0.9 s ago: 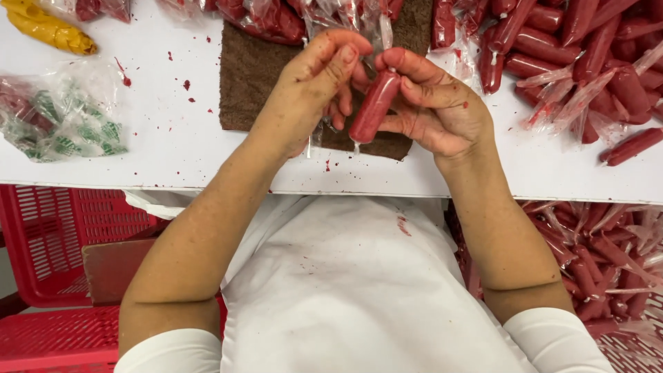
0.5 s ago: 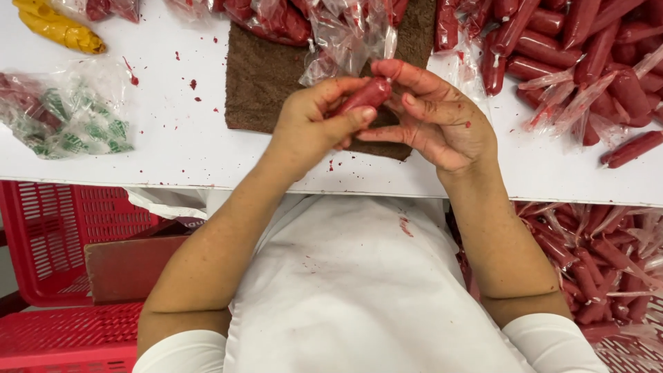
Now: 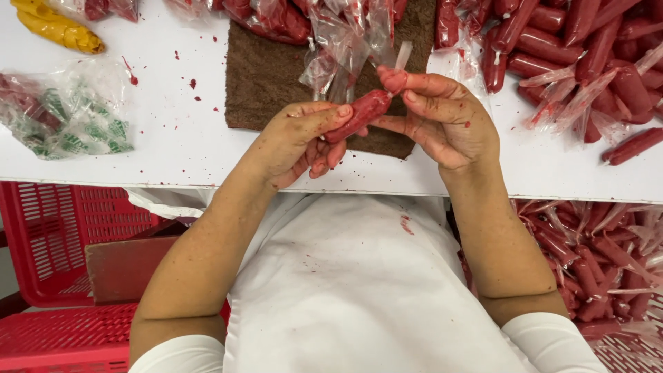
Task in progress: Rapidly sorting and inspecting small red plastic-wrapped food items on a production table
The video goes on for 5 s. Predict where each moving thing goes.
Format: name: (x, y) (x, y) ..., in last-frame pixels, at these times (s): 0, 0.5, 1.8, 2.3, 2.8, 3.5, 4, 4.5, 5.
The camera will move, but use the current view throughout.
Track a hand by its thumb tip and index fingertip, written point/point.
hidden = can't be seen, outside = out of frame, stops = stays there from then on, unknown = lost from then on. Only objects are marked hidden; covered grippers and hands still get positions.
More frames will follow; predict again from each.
red plastic-wrapped food tube: (357, 115) (384, 110) (375, 117) (376, 141) (541, 200) hidden hidden hidden hidden
red plastic-wrapped food tube: hidden hidden hidden hidden hidden hidden (487, 189) (486, 176) (479, 133)
left hand: (350, 108)/(364, 133) (357, 130)/(339, 67) (380, 61)/(381, 66) (377, 41)/(381, 57) (364, 25)/(374, 8) (451, 152)/(472, 147) (438, 196)/(425, 170) (477, 191)/(479, 177) (496, 131)/(500, 116)
right hand: (407, 104)/(396, 82) (395, 118)/(387, 104) (365, 79)/(359, 61) (363, 105)/(350, 125) (560, 172)/(535, 176) (458, 227)/(445, 205) (588, 158)/(567, 135) (650, 151)/(601, 81) (453, 137)/(440, 125)

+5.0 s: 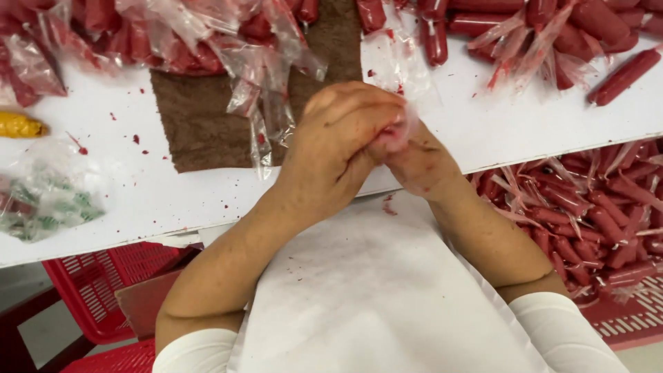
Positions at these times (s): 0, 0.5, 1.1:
red plastic-wrapped food tube: (392, 135) (363, 147) (312, 180)
left hand: (391, 139)/(401, 116) (226, 295)/(303, 159) (309, 183)/(341, 190)
right hand: (373, 142)/(363, 129) (371, 157)/(355, 174) (345, 177)/(310, 191)

